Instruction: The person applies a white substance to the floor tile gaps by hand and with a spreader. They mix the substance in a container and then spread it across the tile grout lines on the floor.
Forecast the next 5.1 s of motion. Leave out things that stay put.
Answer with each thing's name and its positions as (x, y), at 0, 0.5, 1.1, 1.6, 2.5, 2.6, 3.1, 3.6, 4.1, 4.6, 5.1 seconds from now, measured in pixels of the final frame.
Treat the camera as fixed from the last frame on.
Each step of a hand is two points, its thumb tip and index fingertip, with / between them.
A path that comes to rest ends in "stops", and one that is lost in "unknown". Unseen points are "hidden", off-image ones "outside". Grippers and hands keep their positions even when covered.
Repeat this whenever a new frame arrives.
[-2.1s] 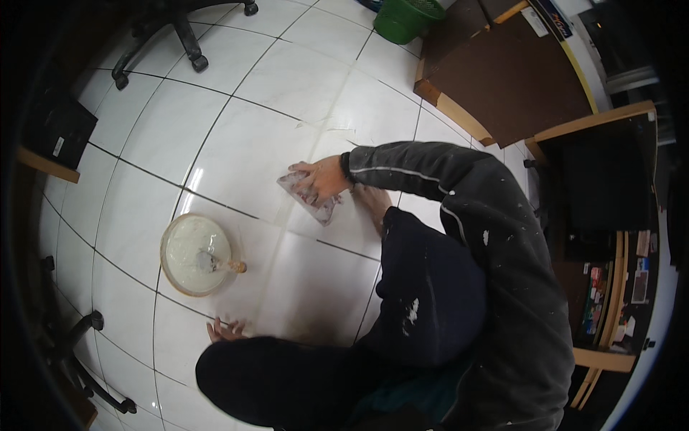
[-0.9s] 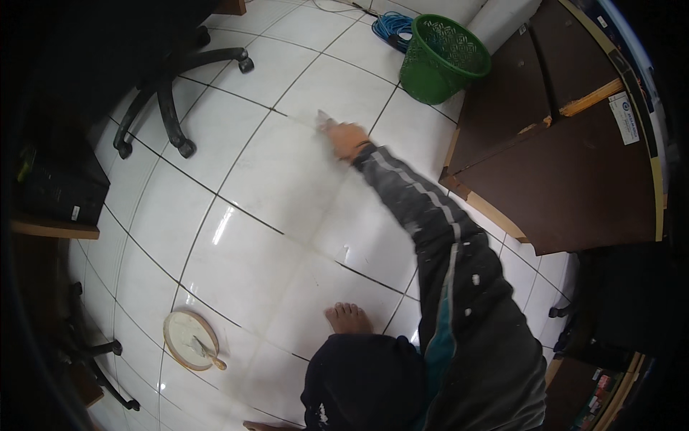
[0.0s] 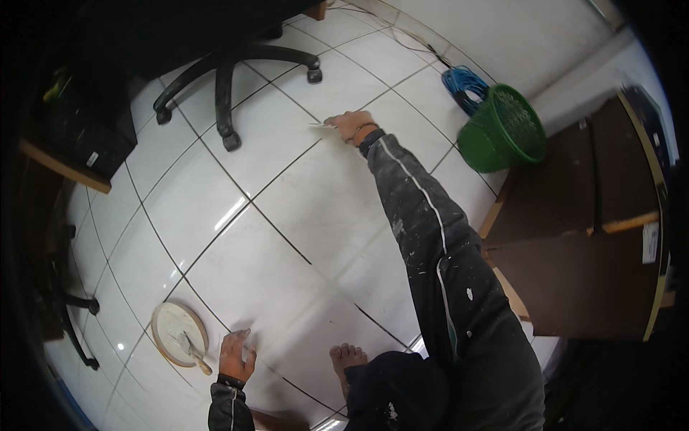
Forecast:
flat spreader with red and white pattern: (326, 125) (343, 151) (312, 140) (342, 114) (320, 165) (307, 155) (314, 135) (297, 191) (344, 150) (346, 105) (303, 209)
left hand: (249, 350)/(245, 335) (242, 343)/(233, 325) (236, 340)/(223, 322) (230, 368)/(221, 352) (230, 360)/(222, 346) (235, 355)/(228, 341) (239, 353)/(232, 338) (229, 353)/(221, 337) (217, 356)/(209, 345) (215, 359)/(207, 348) (206, 359)/(196, 346)
right hand: (331, 131)/(326, 125) (364, 147)/(350, 148) (341, 149)/(327, 139) (360, 124)/(343, 114) (337, 170)/(318, 166) (319, 169)/(299, 164) (323, 150)/(310, 135) (315, 187)/(297, 189) (358, 158)/(338, 154) (352, 118)/(341, 109) (320, 206)/(305, 207)

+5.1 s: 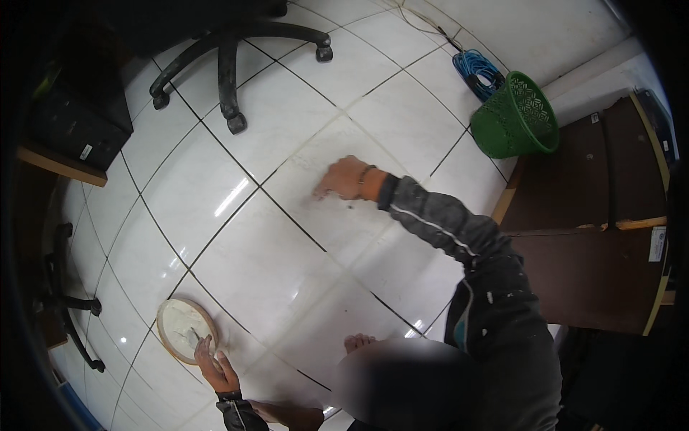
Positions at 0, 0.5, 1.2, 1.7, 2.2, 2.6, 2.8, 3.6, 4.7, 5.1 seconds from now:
flat spreader with red and white pattern: (321, 191) (360, 141) (384, 156) (348, 158) (341, 98) (302, 140) (323, 150) (308, 110) (312, 148) (265, 157)
left hand: (220, 354)/(208, 340) (222, 355)/(212, 343) (220, 355)/(210, 342) (225, 353)/(214, 340) (219, 353)/(208, 340) (223, 360)/(212, 349) (232, 355)/(222, 343) (224, 367)/(213, 357) (217, 365)/(205, 354) (215, 369)/(204, 360)
right hand: (338, 188)/(322, 189) (374, 149)/(354, 138) (406, 153)/(380, 150) (339, 161)/(343, 141) (347, 111)/(345, 97) (322, 148)/(300, 139) (342, 160)/(313, 153) (316, 127)/(314, 114) (335, 164)/(306, 148) (273, 164)/(274, 158)

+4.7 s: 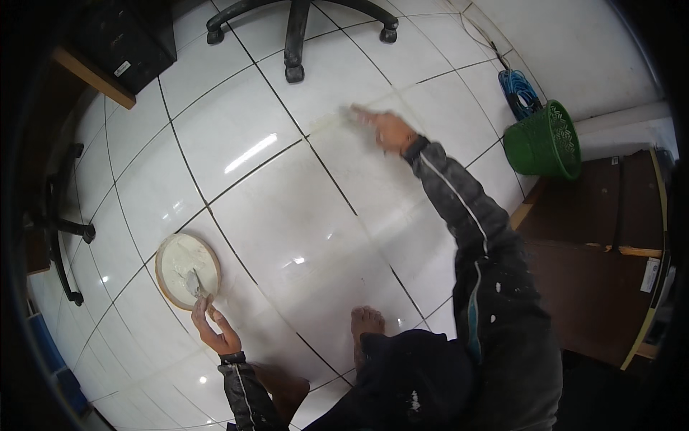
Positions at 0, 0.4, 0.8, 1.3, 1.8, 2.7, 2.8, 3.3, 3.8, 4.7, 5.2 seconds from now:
flat spreader with red and white pattern: (362, 115) (312, 113) (254, 177) (314, 179) (274, 148) (412, 239) (450, 225) (407, 101) (417, 126) (464, 156) (385, 202)
left hand: (216, 313)/(204, 300) (212, 318)/(201, 307) (213, 313)/(200, 299) (207, 316)/(196, 304) (214, 310)/(202, 298) (180, 285)/(186, 285) (179, 280)/(186, 280) (186, 290)/(184, 290) (185, 292)/(186, 293) (183, 284)/(185, 288) (182, 284)/(183, 288)
right hand: (380, 136)/(356, 114) (318, 122)/(320, 117) (264, 179)/(259, 176) (321, 186)/(298, 178) (268, 164)/(264, 153) (426, 245)/(422, 239) (455, 232)/(451, 229) (432, 108)/(413, 99) (443, 128)/(427, 121) (470, 170)/(469, 154) (392, 221)/(389, 208)

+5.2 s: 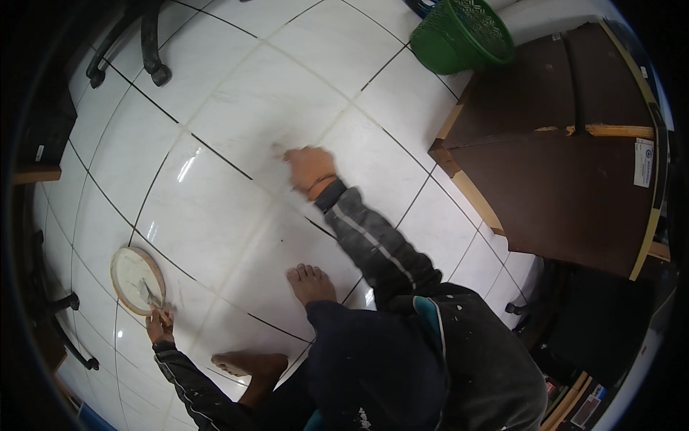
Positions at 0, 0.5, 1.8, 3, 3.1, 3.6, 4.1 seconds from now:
flat spreader with red and white pattern: (282, 154) (263, 189) (227, 169) (202, 135) (211, 170) (208, 136) (188, 124)
left hand: (152, 303)/(157, 307) (153, 302)/(156, 303) (157, 298)/(153, 300) (157, 295)/(153, 296) stops
right hand: (295, 170)/(289, 159) (272, 212)/(261, 191) (241, 161)/(233, 165) (208, 134)/(208, 130) (222, 164)/(223, 162) (179, 154)/(195, 130) (203, 125)/(197, 121)

